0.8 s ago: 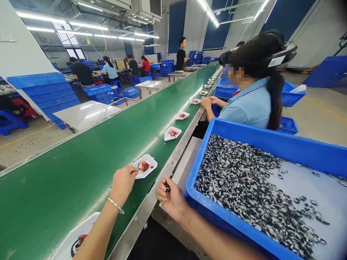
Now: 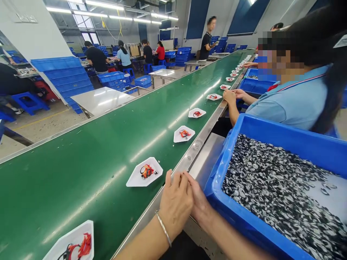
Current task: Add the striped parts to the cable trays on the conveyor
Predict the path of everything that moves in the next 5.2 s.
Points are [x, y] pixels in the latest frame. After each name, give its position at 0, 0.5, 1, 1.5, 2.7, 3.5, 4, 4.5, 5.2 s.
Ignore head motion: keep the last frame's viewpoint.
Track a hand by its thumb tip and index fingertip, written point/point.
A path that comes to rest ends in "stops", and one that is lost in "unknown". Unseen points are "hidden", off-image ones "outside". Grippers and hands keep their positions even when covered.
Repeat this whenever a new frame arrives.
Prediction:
small black-and-white striped part: hidden hidden hidden [160, 156] [140, 197] [140, 197] [140, 197] [140, 197] hidden
left hand: [190, 191]/[190, 182] [189, 189]/[189, 185] [185, 187]/[188, 184] [166, 156]/[165, 157] [189, 188]/[191, 182] [189, 188]/[190, 186] [184, 192]/[190, 187] [177, 174]/[178, 173] [145, 164]/[144, 169]

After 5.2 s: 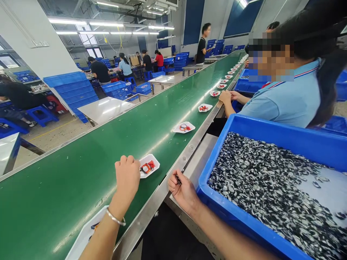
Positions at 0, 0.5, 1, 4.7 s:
small black-and-white striped part: [141, 169] [133, 178] [133, 178] hidden
left hand: [141, 165]/[142, 170] [182, 183]/[181, 180] [180, 181]/[183, 179] [172, 178]/[175, 176]

